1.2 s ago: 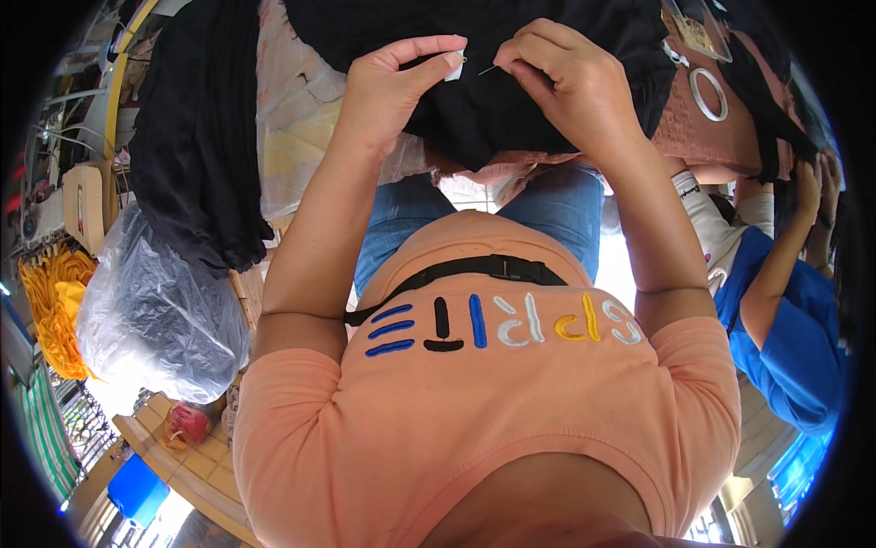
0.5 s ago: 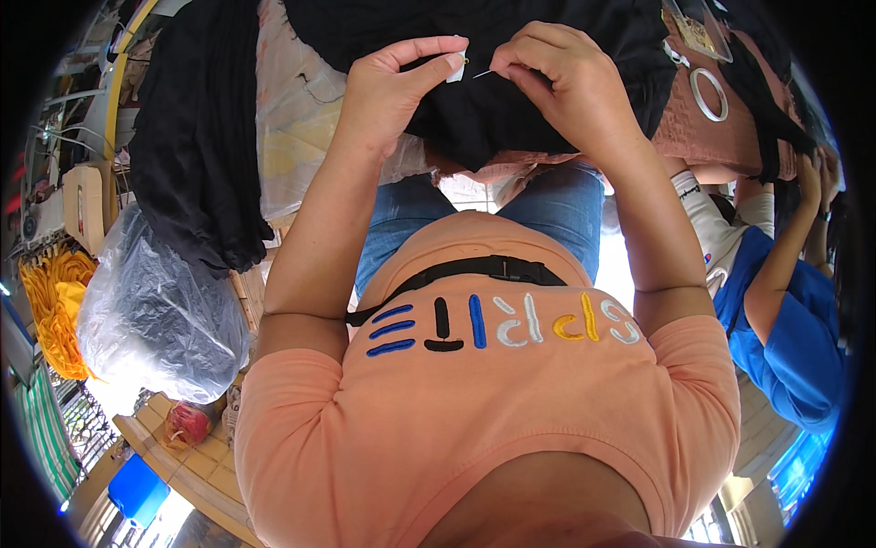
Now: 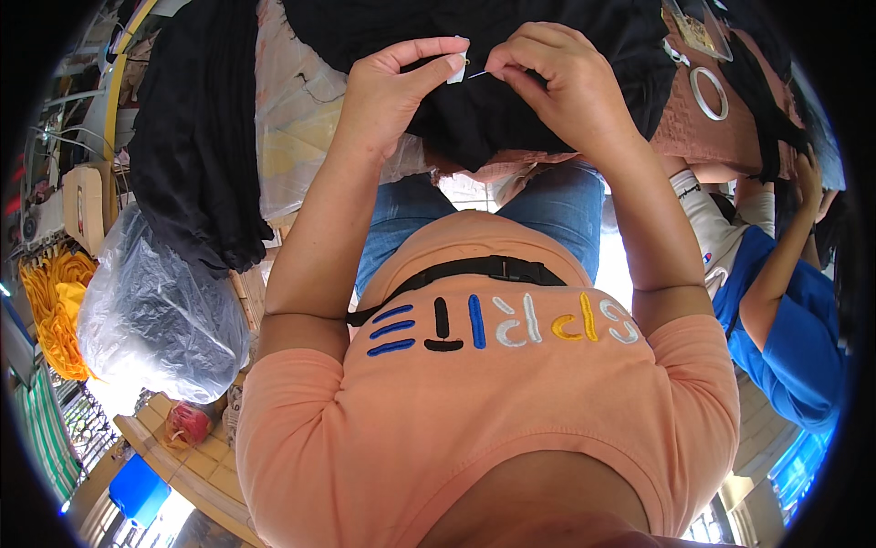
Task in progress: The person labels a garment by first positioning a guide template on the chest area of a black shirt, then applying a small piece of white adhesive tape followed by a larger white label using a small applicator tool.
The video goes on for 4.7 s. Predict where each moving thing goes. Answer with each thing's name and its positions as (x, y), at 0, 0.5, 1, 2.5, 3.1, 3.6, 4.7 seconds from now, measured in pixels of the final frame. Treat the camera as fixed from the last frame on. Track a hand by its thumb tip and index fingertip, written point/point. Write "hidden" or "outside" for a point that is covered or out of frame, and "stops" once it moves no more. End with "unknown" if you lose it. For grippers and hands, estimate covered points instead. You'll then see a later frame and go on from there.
small white label: (458, 68) (461, 67) (456, 68) hidden (447, 68) (442, 57) (461, 62)
thin metal needle: (479, 74) (480, 75) (482, 101) (684, 20) hidden hidden (484, 67)
right hand: (504, 68)/(500, 62) (504, 73)/(503, 64) (511, 92)/(507, 85) unknown

